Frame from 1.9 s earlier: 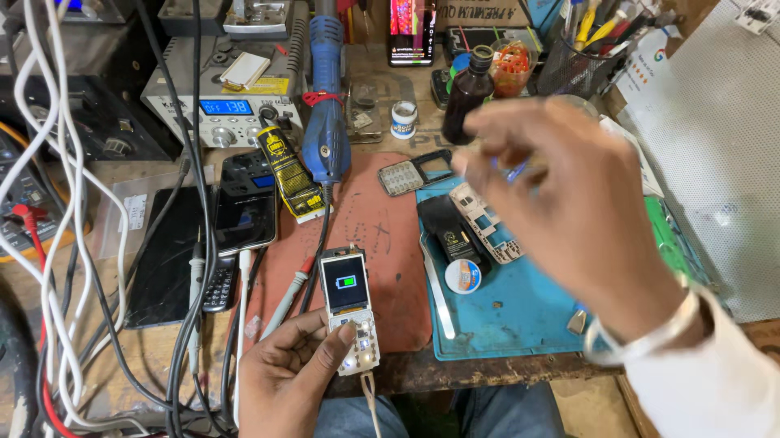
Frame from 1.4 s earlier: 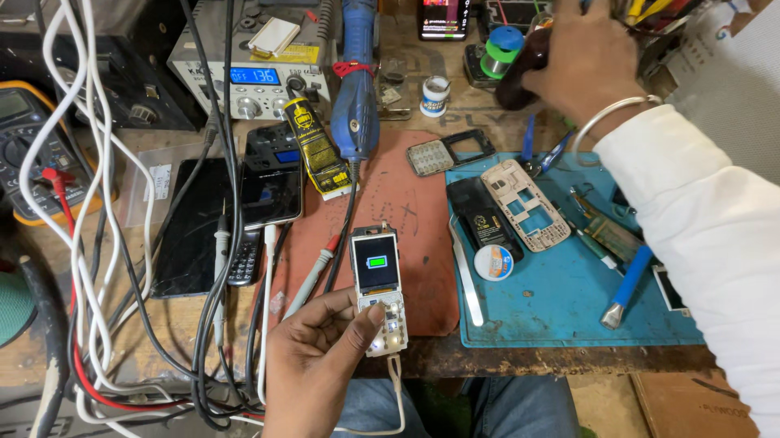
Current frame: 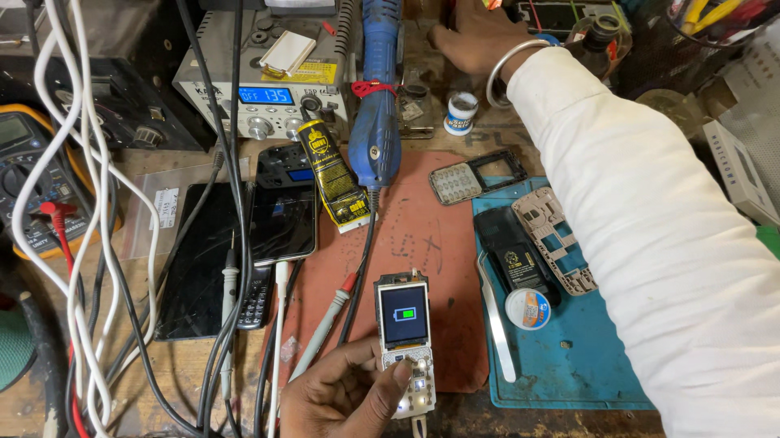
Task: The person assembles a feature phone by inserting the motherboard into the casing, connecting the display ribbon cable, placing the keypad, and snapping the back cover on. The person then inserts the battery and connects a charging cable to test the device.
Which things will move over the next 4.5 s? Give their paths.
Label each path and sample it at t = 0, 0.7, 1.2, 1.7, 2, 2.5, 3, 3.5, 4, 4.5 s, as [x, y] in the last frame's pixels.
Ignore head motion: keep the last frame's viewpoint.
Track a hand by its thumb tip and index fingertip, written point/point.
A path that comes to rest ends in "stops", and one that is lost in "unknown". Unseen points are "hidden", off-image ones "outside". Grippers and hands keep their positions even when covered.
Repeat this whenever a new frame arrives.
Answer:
right hand: [440, 34]/[465, 3] [431, 39]/[457, 8] [427, 41]/outside [425, 47]/outside [429, 43]/outside [429, 47]/[456, 2] [428, 44]/[452, 13] [419, 49]/[449, 4] [426, 42]/[450, 15] [430, 45]/[456, 19]

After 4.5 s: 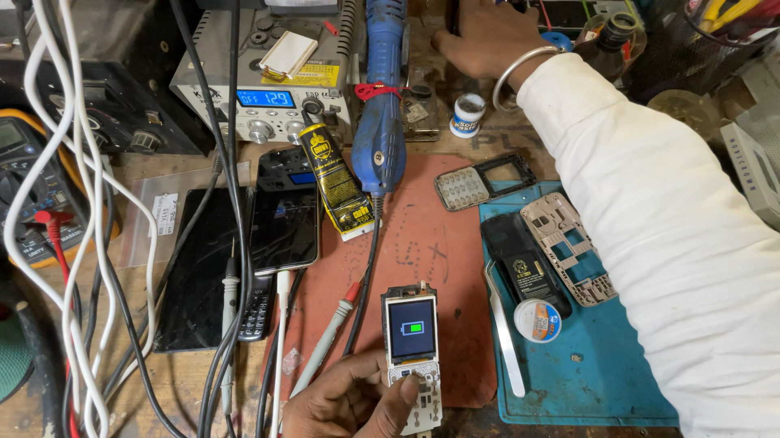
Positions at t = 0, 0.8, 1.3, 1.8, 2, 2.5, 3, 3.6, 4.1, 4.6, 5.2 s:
feature phone motherboard with screen: [413, 360] [413, 361] [410, 351] [411, 332] [414, 334] [409, 336] [413, 335] [411, 336] stops
left hand: [406, 377]/[399, 353] [406, 374]/[398, 352] [405, 373]/[401, 345] [405, 357]/[405, 335] [408, 359]/[412, 335] [403, 365]/[403, 337] [405, 367]/[408, 338] [403, 367]/[404, 335] stops
right hand: [442, 38]/[469, 11] [442, 42]/[469, 12] [443, 35]/[476, 9] [487, 117]/[525, 92] [561, 243]/[577, 205] [494, 408]/[486, 361] [446, 376]/[438, 327] [447, 382]/[444, 331] stops

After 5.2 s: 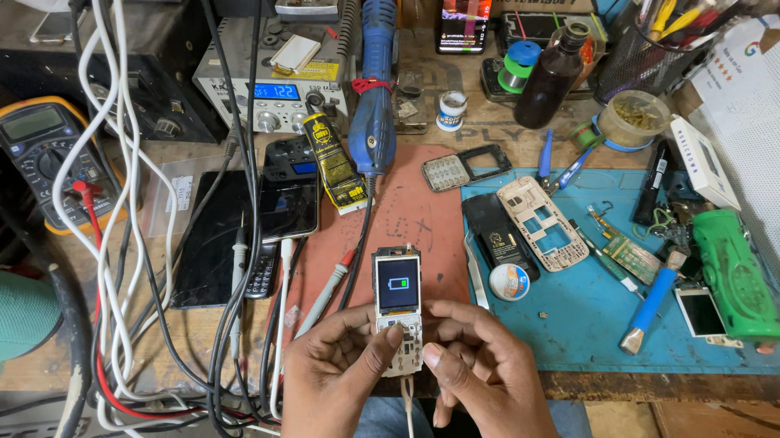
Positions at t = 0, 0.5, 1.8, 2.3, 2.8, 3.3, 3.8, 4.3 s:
white charging cable: [407, 399] [407, 399] [406, 394] [406, 393] [405, 393] [405, 394] [405, 393] [404, 382]
right hand: [435, 350]/[430, 305] [434, 348]/[429, 306] outside/[766, 267] outside/[751, 263] outside/[747, 253] outside/[775, 202] outside/[744, 274] [746, 363]/[766, 346]

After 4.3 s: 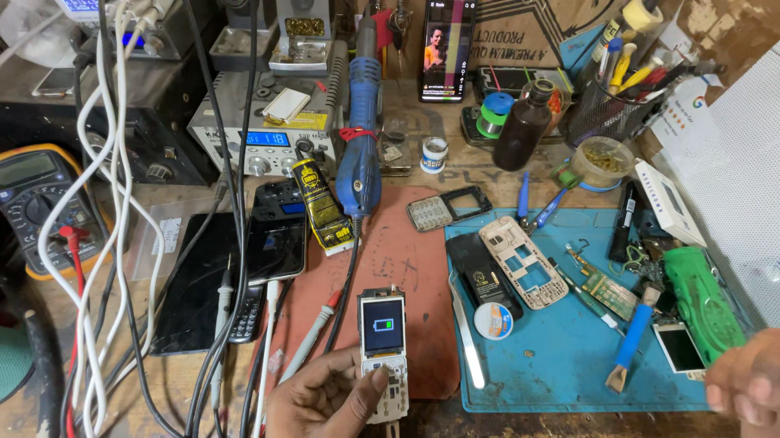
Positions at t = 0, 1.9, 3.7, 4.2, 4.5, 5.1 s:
feature phone motherboard with screen: [384, 355] [387, 351] [378, 350] [381, 346] [353, 347] [266, 368]
white charging cable: [392, 431] outside outside outside outside outside
left hand: [377, 369]/[375, 352] [382, 372]/[382, 346] [372, 375]/[373, 348] [375, 376]/[376, 350] [349, 378]/[350, 346] [260, 400]/[256, 368]

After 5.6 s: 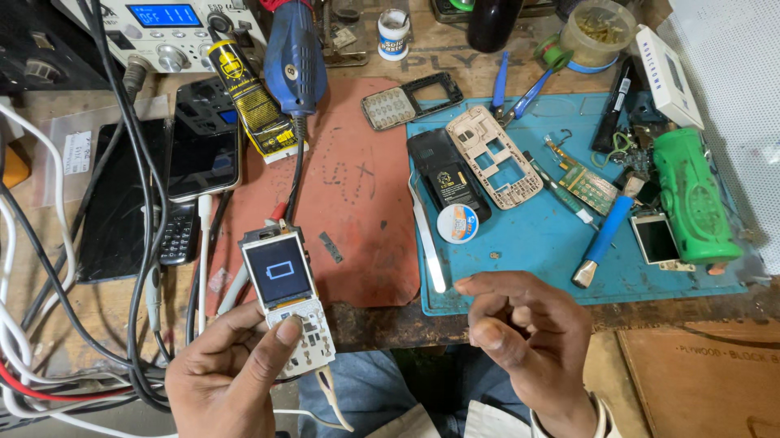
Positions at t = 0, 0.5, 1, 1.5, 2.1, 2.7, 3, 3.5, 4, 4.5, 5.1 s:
feature phone motherboard with screen: [290, 302] [296, 304] [302, 302] [307, 301] [308, 301] [294, 283] [283, 279] [280, 285] [261, 279] [327, 276] [329, 274]
white charging cable: [330, 392] [333, 392] [337, 391] [340, 389] [341, 388] [345, 367] [364, 356] [364, 353] [345, 384] [367, 369] [367, 369]
left hand: [290, 330]/[282, 302] [294, 330]/[284, 303] [301, 328]/[293, 303] [304, 326]/[298, 301] [305, 325]/[298, 302] [296, 309]/[286, 285] [291, 304]/[279, 280] [287, 308]/[279, 285] [272, 306]/[265, 282] [327, 304]/[333, 271] [329, 307]/[305, 261]
right hand: [484, 327]/[468, 281] [469, 315]/[460, 285] [470, 309]/[461, 283] [473, 307]/[464, 281] [472, 308]/[465, 283] [452, 320]/[452, 292] [340, 358]/[363, 315] [339, 354]/[357, 321] [323, 392]/[370, 323] [383, 280]/[362, 266] [402, 253]/[417, 215]

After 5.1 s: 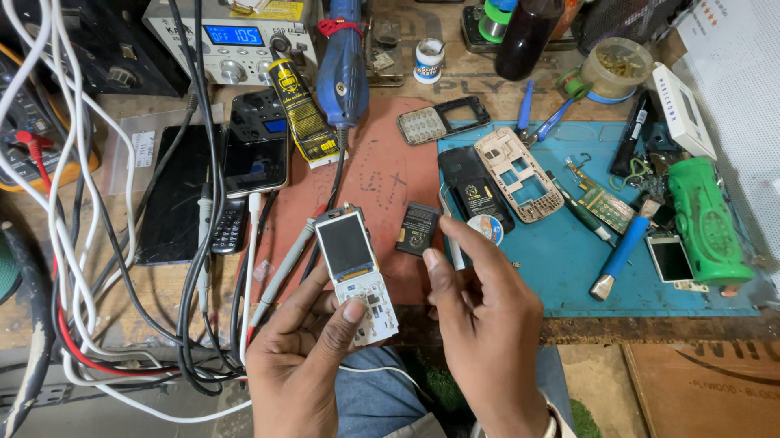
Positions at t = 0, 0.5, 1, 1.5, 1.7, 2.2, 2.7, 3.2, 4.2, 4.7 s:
feature phone motherboard with screen: [356, 277] [390, 297] [436, 350] [419, 339] [423, 339] [417, 342] [408, 329] [332, 282] [354, 269] [354, 269]
left hand: [355, 308]/[334, 264] [381, 332]/[363, 277] [422, 381]/[419, 323] [405, 370]/[396, 311] [408, 368]/[398, 311] [404, 372]/[392, 315] [395, 356]/[384, 301] [331, 309]/[310, 258] [350, 299]/[338, 254] [350, 300]/[332, 251]
right hand: [429, 260]/[444, 226] [408, 270]/[433, 212] [448, 176]/[499, 110] [656, 103]/[686, 84] [627, 80]/[657, 63] [594, 85]/[621, 71] [612, 107]/[638, 88] [716, 142]/[743, 125] [543, 166]/[540, 140] [529, 154]/[530, 133]

